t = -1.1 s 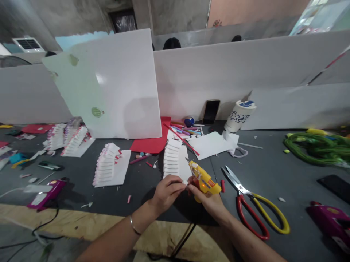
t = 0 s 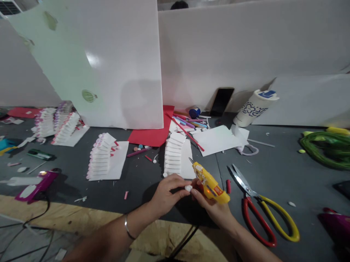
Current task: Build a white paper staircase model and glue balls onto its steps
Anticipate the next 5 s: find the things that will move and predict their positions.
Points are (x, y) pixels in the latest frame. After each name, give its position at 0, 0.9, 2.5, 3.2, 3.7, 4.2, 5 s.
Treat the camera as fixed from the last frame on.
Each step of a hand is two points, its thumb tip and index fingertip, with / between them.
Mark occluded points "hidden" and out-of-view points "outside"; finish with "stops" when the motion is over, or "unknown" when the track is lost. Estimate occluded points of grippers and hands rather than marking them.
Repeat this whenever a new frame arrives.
yellow hot glue gun: (210, 183) (209, 185) (201, 201) (201, 200) (200, 199) (209, 205) (209, 194)
small white ball: (189, 188) (188, 187) (176, 172) (175, 172) (175, 171) (166, 164) (169, 138)
left hand: (190, 193)/(192, 186) (190, 191)/(188, 186) (177, 175)/(176, 171) (176, 176)/(175, 172) (175, 174)/(174, 171) (165, 163)/(166, 164) (167, 140)/(170, 138)
right hand: (192, 190)/(195, 186) (190, 189)/(197, 187) (190, 204)/(196, 206) (188, 202)/(196, 204) (189, 201)/(197, 204) (195, 205)/(197, 202) (198, 195)/(198, 194)

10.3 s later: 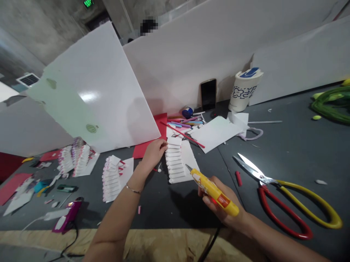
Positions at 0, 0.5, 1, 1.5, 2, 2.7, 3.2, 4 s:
left hand: (167, 147)/(168, 147) (167, 147)/(169, 147) (157, 144)/(158, 143) (132, 166)/(135, 164) (139, 166)/(142, 165) (144, 168)/(148, 166) (145, 168)/(148, 167) (158, 176)/(161, 171)

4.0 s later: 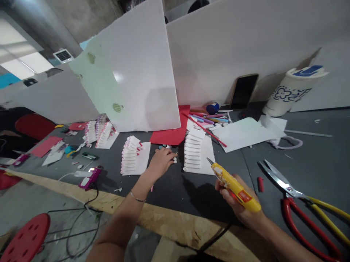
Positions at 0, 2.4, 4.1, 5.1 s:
yellow hot glue gun: (235, 187) (231, 193) (221, 198) (222, 197)
left hand: (172, 161)/(175, 157) (200, 173)/(197, 170) (195, 167)/(194, 169) (195, 168)/(194, 168)
right hand: (219, 188)/(220, 189) (215, 193)/(217, 192) (207, 199)/(218, 200) (209, 196)/(220, 198)

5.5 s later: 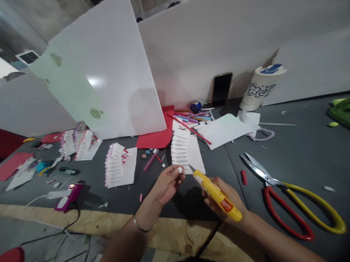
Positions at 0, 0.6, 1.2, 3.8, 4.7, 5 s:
yellow hot glue gun: (217, 196) (216, 189) (214, 188) (215, 188) (220, 170) (220, 165)
small white ball: (180, 170) (171, 135) (174, 132) hidden hidden hidden
left hand: (181, 170)/(182, 171) (172, 137)/(170, 135) (173, 134)/(176, 133) unknown
right hand: (202, 198)/(207, 194) (204, 194)/(208, 192) (202, 191)/(208, 191) (203, 191)/(208, 191) (209, 174)/(211, 175) (209, 170)/(211, 171)

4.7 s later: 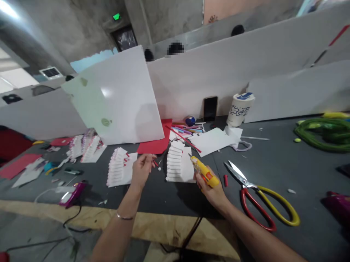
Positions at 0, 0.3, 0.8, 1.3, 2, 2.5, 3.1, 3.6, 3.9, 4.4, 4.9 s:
yellow hot glue gun: (205, 172) (206, 169) (206, 170) (204, 170) hidden hidden (193, 192) (194, 189) (192, 188) stops
small white ball: (160, 169) (160, 169) (161, 171) (159, 162) (162, 164) (162, 163) (165, 168) (153, 157) (151, 149) (149, 143) (155, 152)
left hand: (151, 155)/(155, 158) (154, 174)/(157, 174) (160, 175)/(161, 169) (159, 164)/(160, 163) (163, 164)/(164, 163) (164, 164)/(162, 165) (165, 166)/(168, 168) (157, 155)/(156, 158) (154, 146)/(152, 149) (151, 141)/(149, 144) (163, 149)/(160, 155)

